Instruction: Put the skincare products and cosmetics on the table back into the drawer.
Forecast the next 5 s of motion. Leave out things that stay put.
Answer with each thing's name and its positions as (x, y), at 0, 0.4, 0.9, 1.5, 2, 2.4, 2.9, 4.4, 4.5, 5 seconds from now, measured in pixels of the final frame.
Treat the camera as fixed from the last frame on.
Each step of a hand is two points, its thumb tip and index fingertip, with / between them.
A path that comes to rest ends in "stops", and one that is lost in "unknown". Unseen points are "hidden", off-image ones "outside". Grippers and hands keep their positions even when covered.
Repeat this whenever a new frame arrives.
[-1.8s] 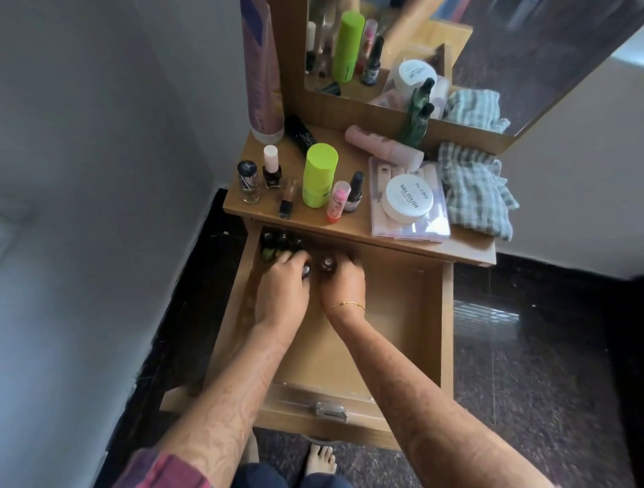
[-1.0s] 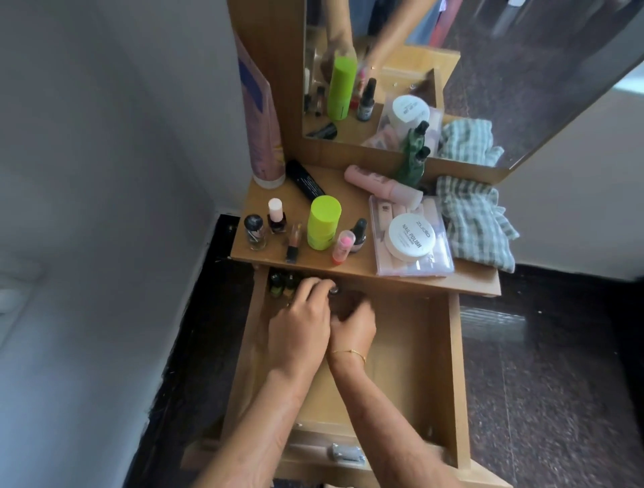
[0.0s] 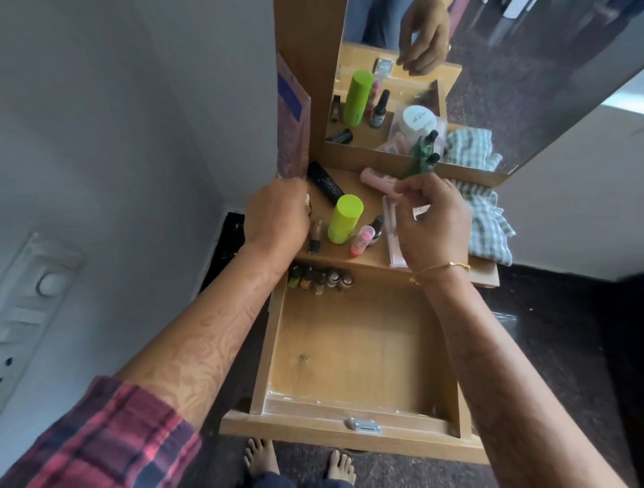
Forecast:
dark nail polish with pale pink cap: (307, 204) (314, 231) (339, 311) (352, 292) (360, 280) stops
grey nail polish with black cap: (375, 230) (376, 226) (396, 291) (378, 332) (386, 321) (392, 319) (388, 320) (293, 292) stops
clear bottle with patterned black cap: (282, 226) (282, 226) (282, 226) (282, 226) (282, 226) (282, 226) (282, 226) (282, 226) (282, 226) (290, 305)
small brown lip gloss: (316, 235) (316, 235) (316, 235) (316, 235) (316, 235) (316, 235) (316, 235) (316, 234) (316, 235) (327, 273)
left hand: (300, 194)/(299, 195) (318, 234)/(322, 212) (347, 318)/(351, 304) (371, 282)/(374, 282) (373, 316)/(382, 307) (360, 311)/(360, 299) (349, 300)/(353, 297) (299, 238)/(280, 212) (297, 237)/(283, 219) (307, 313)/(301, 291)
right hand: (406, 197)/(396, 188) (383, 232)/(368, 209) (399, 289)/(396, 278) (379, 332)/(375, 320) (390, 321)/(386, 303) (398, 317)/(396, 301) (384, 327)/(386, 311) (302, 233)/(324, 232) (303, 236)/(325, 232) (327, 279)/(332, 272)

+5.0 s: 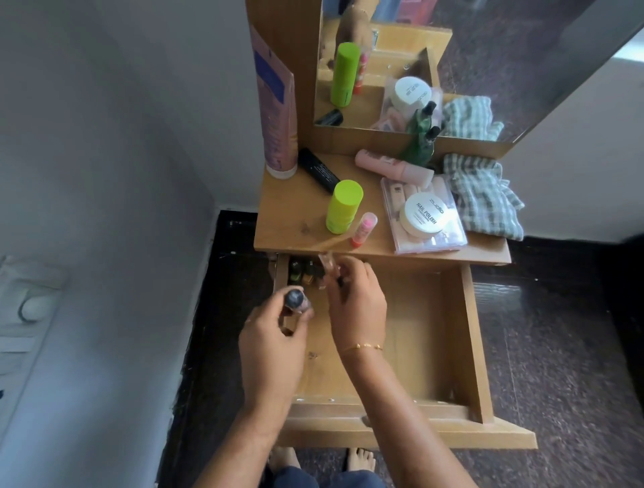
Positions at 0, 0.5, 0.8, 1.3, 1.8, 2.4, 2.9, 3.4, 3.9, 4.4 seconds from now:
clear bottle with patterned black cap: (294, 305) (324, 297) (323, 292) stops
small brown lip gloss: (330, 267) (339, 304) (330, 291) stops
lime green can: (344, 206) (344, 206) (344, 206) (344, 206) (340, 213) (319, 338) (312, 334) (306, 321) (302, 308) (302, 308)
pink lip balm: (363, 229) (363, 229) (363, 229) (363, 229) (369, 232) (349, 297) (342, 287) stops
black cosmetic stick: (318, 170) (318, 170) (318, 170) (318, 170) (318, 170) (318, 170) (318, 170) (318, 170) (318, 170) (321, 192)
left hand: (313, 311)/(304, 289) (324, 301)/(322, 285) (324, 295)/(316, 274) (333, 280)/(324, 261) (356, 231)/(341, 207) (337, 346)/(321, 321) (330, 341)/(305, 329) (309, 338)/(297, 307) (314, 285)/(309, 264) (304, 226)/(302, 218)
right hand: (330, 273)/(335, 265) (337, 313)/(339, 301) (331, 301)/(333, 289) (373, 281)/(377, 274) (360, 237)/(363, 237) (350, 306)/(348, 303) (328, 363)/(321, 334) (308, 328)/(307, 308) (344, 239)/(341, 227) (331, 208)/(338, 188)

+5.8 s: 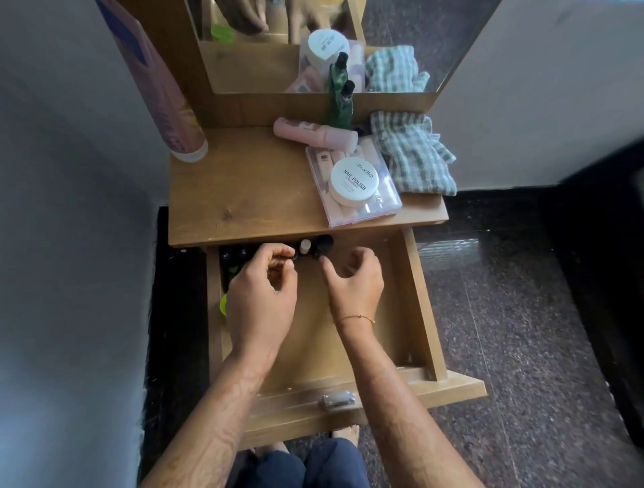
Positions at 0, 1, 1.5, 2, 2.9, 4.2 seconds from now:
round white nail polish remover jar: (353, 181) (303, 305) (275, 301) (282, 300) stops
green bottle with black cap: (342, 106) (342, 106) (342, 106) (342, 106) (372, 89) (343, 244)
small pink bottle: (315, 135) (315, 135) (315, 135) (315, 135) (342, 131) (320, 277)
left hand: (288, 259)/(293, 251) (226, 295)/(228, 282) (240, 311)/(241, 294) (279, 227)/(282, 207) (328, 127)/(325, 102) (328, 284)/(317, 266)
right hand: (322, 255)/(344, 251) (281, 312)/(317, 285) (267, 317)/(296, 285) (334, 197)/(346, 175) (355, 79)/(371, 92) (355, 263)/(370, 241)

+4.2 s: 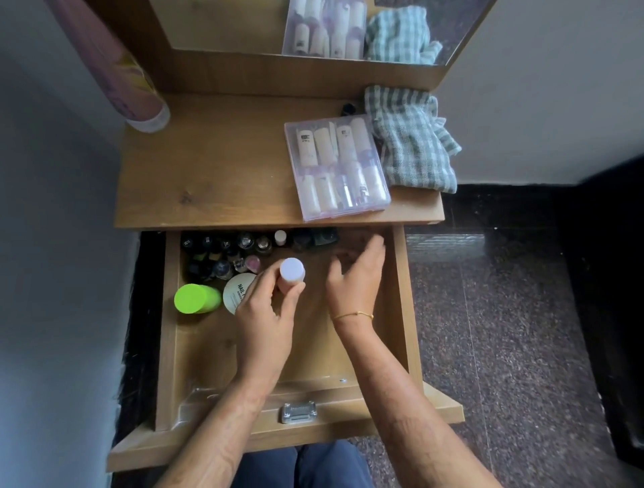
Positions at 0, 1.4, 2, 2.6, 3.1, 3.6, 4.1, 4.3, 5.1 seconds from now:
small pink bottle: (290, 276) hidden (371, 280) stops
clear plastic manicure kit case: (336, 167) (336, 167) (326, 194) (317, 324) (331, 327) (335, 333) stops
large pink lotion tube: (109, 62) (109, 62) (109, 62) (109, 62) (109, 62) (109, 62) (86, 15) (104, 7) (277, 322)
left hand: (300, 283)/(290, 262) (305, 225)/(331, 233) (302, 196)/(292, 184) (292, 340)/(284, 313) (299, 330)/(290, 313) (216, 218)/(230, 207) outside/(16, 5) (55, 38)/(71, 12) (254, 368)/(259, 305)
right hand: (335, 260)/(355, 237) (384, 223)/(386, 207) (334, 205)/(369, 186) (328, 339)/(351, 311) (361, 341)/(364, 321) (294, 234)/(283, 224) (58, 60)/(106, 21) (90, 54)/(120, 38) (271, 346)/(279, 333)

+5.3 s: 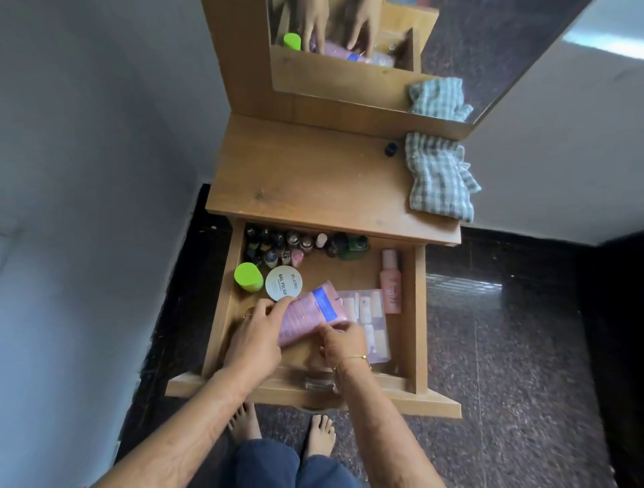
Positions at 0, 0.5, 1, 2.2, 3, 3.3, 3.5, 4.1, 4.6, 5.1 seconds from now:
small pink bottle: (390, 282) (390, 282) (390, 282) (364, 276) (371, 263) stops
clear plastic manicure kit case: (363, 324) (351, 320) (350, 332) (372, 329) stops
large pink lotion tube: (302, 316) (294, 341) (299, 326) (295, 328) (295, 337) (298, 336) (301, 338) (295, 329) stops
small black cap: (390, 149) (390, 149) (390, 149) (390, 149) (390, 149) (390, 149) (390, 149) (382, 177) (374, 204) hidden
left hand: (272, 343)/(289, 293) (265, 338)/(298, 305) (270, 348)/(287, 297) (269, 344)/(288, 296) (264, 334)/(280, 305) (293, 344)/(291, 308) (290, 338)/(295, 313) (381, 217)/(377, 211) (352, 245)/(353, 243) (345, 284)/(349, 286)
right hand: (314, 328)/(318, 331) (367, 330)/(353, 304) (360, 316)/(362, 288) (371, 291)/(363, 268) (333, 339)/(327, 311) (335, 344)/(323, 305) (338, 338)/(324, 304) (402, 160)/(388, 144) (372, 206)/(362, 195) (387, 268)/(384, 260)

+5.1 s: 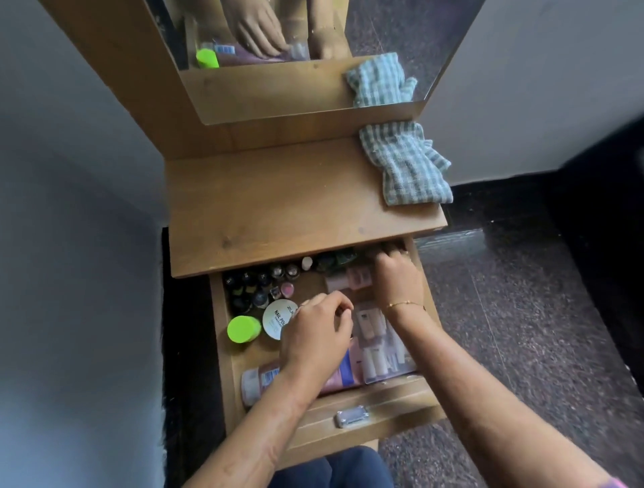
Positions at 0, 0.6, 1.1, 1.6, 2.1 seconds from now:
wooden drawer: (330, 344) (330, 344) (330, 344) (321, 298) (315, 269)
left hand: (346, 306)/(350, 305) (348, 294)/(352, 292) (370, 403)/(360, 360) (366, 352)/(348, 301) (348, 282)/(316, 201)
right hand: (381, 269)/(375, 261) (380, 270)/(375, 267) (382, 387)/(371, 362) (370, 379)/(358, 318) (338, 268)/(341, 221)

